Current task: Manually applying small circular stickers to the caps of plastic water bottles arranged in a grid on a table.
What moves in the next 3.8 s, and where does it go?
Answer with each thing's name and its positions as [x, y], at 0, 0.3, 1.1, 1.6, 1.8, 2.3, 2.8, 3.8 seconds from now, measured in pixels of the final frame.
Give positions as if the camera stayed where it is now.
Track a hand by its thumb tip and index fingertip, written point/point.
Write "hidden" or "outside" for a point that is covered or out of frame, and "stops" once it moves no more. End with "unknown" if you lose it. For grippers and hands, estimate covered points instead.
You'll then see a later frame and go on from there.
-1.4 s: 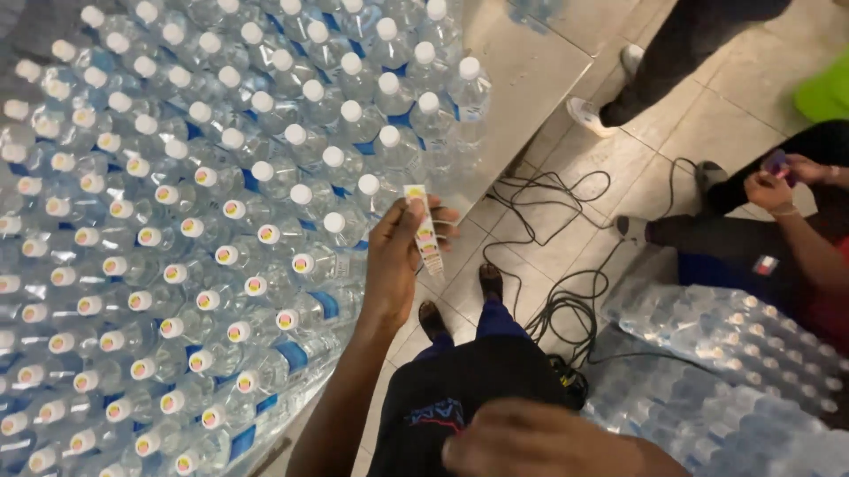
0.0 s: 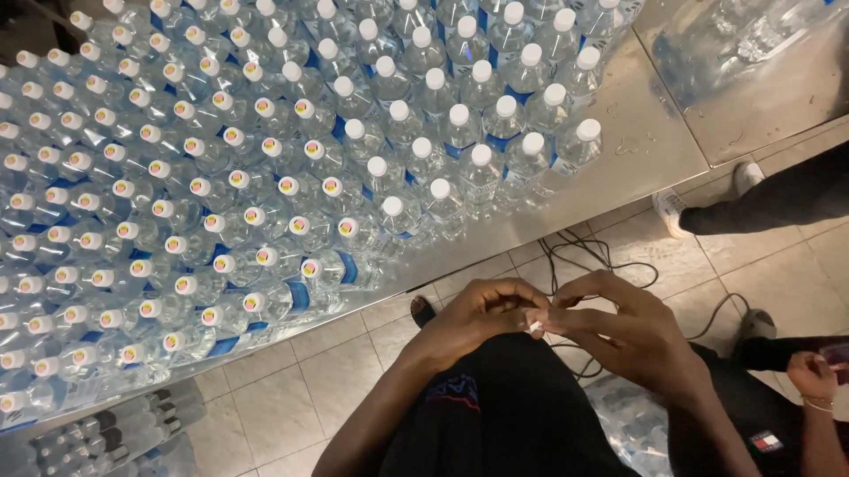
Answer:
white sticker backing strip: [535, 325] [510, 326] [453, 294] [460, 298] [460, 302] [455, 292] [448, 298] [398, 302]
small round yellow-pink sticker: hidden hidden [472, 275] [488, 266] [485, 269] [488, 249] [473, 257] [432, 263]
small round yellow-pink sticker: hidden hidden hidden hidden hidden hidden [455, 294] [413, 303]
left hand: [536, 316]/[550, 312] [506, 318]/[524, 313] [446, 296]/[448, 287] [455, 299]/[459, 289] [460, 297]/[456, 290] [462, 299]/[451, 288] [450, 294]/[452, 281] [409, 302]/[405, 306]
right hand: [555, 330]/[547, 321] [532, 337]/[520, 330] [461, 304]/[473, 284] [475, 305]/[495, 273] [473, 300]/[488, 272] [472, 303]/[495, 253] [465, 299]/[479, 258] [421, 317]/[431, 272]

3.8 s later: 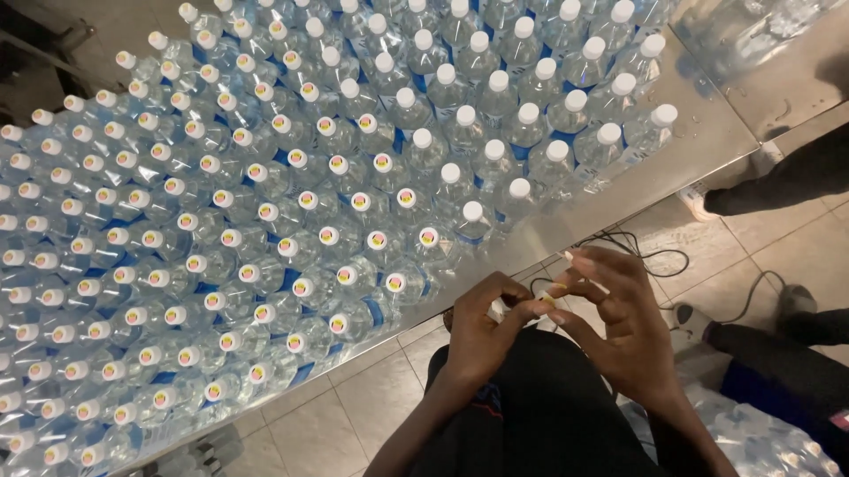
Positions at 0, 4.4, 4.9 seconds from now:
right hand: [556, 314]/[576, 265] [306, 3]/outside outside

